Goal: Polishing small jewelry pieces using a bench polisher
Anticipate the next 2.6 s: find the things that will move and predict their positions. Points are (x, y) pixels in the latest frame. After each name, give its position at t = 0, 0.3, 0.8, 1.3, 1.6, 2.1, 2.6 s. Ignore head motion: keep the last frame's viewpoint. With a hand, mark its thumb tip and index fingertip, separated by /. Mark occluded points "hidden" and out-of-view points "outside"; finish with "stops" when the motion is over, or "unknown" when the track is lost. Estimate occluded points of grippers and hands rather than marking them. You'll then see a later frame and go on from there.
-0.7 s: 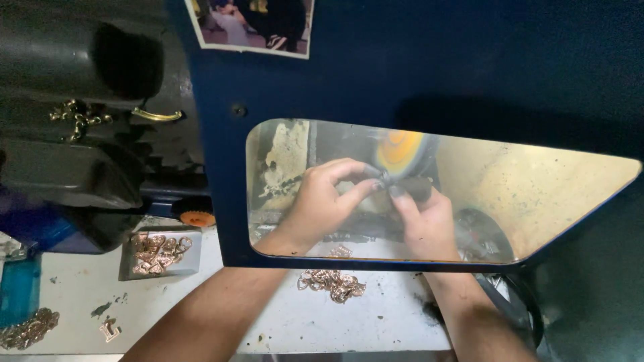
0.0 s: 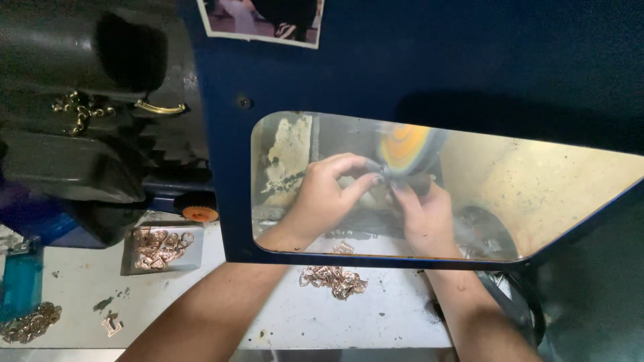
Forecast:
right hand: (390, 182)/(389, 189) (390, 185)/(391, 196) (394, 186)/(395, 200) (396, 192)/(397, 203) (394, 180)/(394, 198) stops

